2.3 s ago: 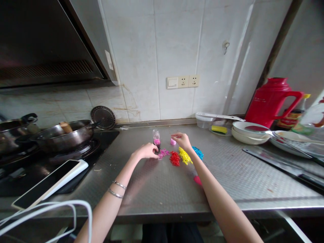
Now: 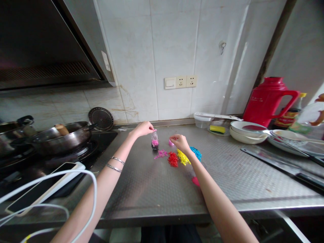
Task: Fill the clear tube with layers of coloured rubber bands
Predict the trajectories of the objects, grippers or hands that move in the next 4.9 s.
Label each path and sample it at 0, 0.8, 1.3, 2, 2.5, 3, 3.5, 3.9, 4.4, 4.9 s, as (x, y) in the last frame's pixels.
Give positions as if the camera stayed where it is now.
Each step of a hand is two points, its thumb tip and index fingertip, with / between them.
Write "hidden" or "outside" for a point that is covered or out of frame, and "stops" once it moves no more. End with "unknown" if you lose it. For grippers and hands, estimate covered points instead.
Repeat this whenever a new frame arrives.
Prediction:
pinch of pink rubber bands: hidden hidden (161, 153) (162, 151) (160, 143) (155, 129) (154, 131) (153, 131) hidden hidden
left hand: (154, 132)/(154, 132) (147, 140)/(147, 140) (147, 143)/(148, 144) (149, 144)/(149, 146) (149, 147)/(150, 149) (148, 147)/(149, 149) (148, 147)/(149, 149) (148, 147)/(149, 149) (148, 147)/(149, 149) (150, 152)/(148, 153)
right hand: (171, 139)/(169, 140) (163, 152)/(162, 148) (161, 154)/(160, 154) (161, 151)/(161, 153) (161, 144)/(162, 146) (156, 129)/(157, 132) (154, 130)/(155, 131) (154, 130)/(154, 131) (166, 135)/(165, 136) (172, 139)/(171, 141)

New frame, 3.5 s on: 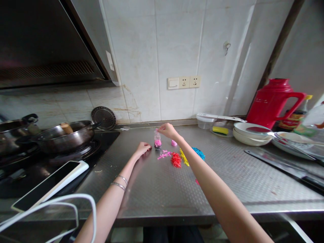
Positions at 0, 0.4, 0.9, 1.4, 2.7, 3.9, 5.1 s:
pinch of pink rubber bands: hidden hidden hidden hidden (164, 154) (158, 129) hidden
left hand: (151, 147)/(151, 149) (151, 147)/(151, 149) (151, 147)/(152, 149) (153, 152)/(151, 153) (164, 157)/(165, 156) (159, 132)/(157, 133) (150, 135)/(151, 139)
right hand: (157, 130)/(158, 132) (157, 130)/(157, 131) (169, 135)/(168, 136) (175, 140)/(174, 141) (176, 142)/(176, 146) stops

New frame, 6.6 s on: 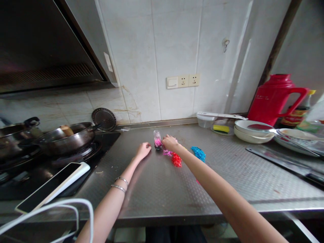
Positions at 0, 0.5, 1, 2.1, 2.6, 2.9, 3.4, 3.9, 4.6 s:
pinch of pink rubber bands: hidden hidden hidden (168, 152) (169, 152) (168, 152) (167, 148) (167, 143) (157, 129)
right hand: (165, 146)/(164, 145) (165, 146)/(165, 145) (170, 143)/(166, 143) (170, 154)/(169, 152) (171, 153)/(167, 152) (171, 153)/(166, 152) (170, 151)/(165, 150) (168, 145)/(166, 143) (161, 130)/(156, 132)

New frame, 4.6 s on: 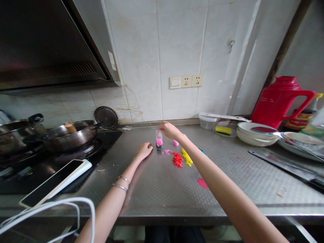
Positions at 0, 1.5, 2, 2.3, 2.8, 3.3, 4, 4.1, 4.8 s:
pinch of pink rubber bands: hidden (168, 151) (168, 152) (169, 152) (167, 149) (159, 128) hidden hidden hidden
left hand: (152, 146)/(152, 147) (168, 152)/(166, 150) (169, 152)/(168, 153) (169, 151)/(168, 153) (167, 149)/(167, 151) (161, 128)/(159, 129) (155, 130)/(155, 131) (153, 134)/(154, 135) (156, 145)/(156, 147)
right hand: (163, 130)/(158, 131) (194, 140)/(189, 138) (195, 139)/(189, 138) (194, 139)/(188, 138) (194, 139)/(189, 139) (193, 139)/(188, 139) (191, 140)/(186, 140) (189, 141)/(184, 141) (172, 155)/(169, 154)

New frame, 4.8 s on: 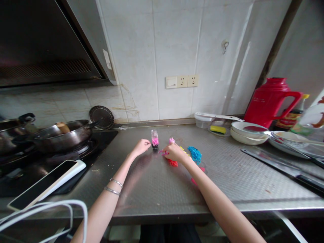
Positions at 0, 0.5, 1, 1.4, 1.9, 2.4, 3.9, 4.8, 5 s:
pinch of pink rubber bands: (164, 153) (162, 153) (163, 136) (157, 125) (155, 127) hidden hidden hidden hidden
left hand: (151, 144)/(152, 147) (151, 145)/(151, 148) (149, 146)/(150, 148) (148, 147)/(149, 150) (148, 147)/(149, 150) (161, 152)/(159, 155) (159, 153)/(159, 153) stops
right hand: (167, 155)/(164, 154) (167, 153)/(162, 154) (166, 138)/(162, 137) (159, 127)/(154, 126) (159, 129)/(153, 126) (175, 139)/(171, 135) (168, 152)/(163, 149) (166, 151)/(160, 151) (167, 151)/(161, 152)

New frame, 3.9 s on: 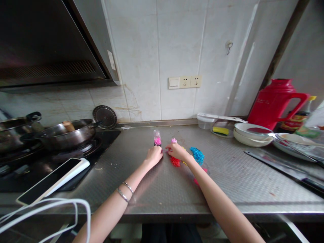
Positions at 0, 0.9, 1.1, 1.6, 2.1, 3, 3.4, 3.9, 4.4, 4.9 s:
pinch of pink rubber bands: (163, 151) (161, 150) (161, 149) (154, 127) (156, 131) hidden hidden hidden hidden hidden
pinch of pink rubber bands: hidden (164, 151) (164, 151) (165, 150) (165, 149) (166, 140) (162, 129) (156, 129) hidden hidden
left hand: (162, 153)/(161, 153) (160, 151)/(160, 153) (161, 151)/(161, 153) (155, 129)/(154, 131) (156, 131)/(156, 132) (149, 139)/(151, 142) (150, 140)/(152, 142) (149, 140)/(151, 142) (149, 140)/(150, 135) (159, 146)/(156, 137)
right hand: (171, 152)/(166, 149) (169, 151)/(162, 151) (169, 151)/(164, 152) (166, 151)/(166, 152) (167, 149)/(166, 151) (167, 139)/(167, 140) (163, 129)/(162, 129) (157, 129)/(156, 129) (161, 129)/(160, 129) (182, 140)/(181, 141)

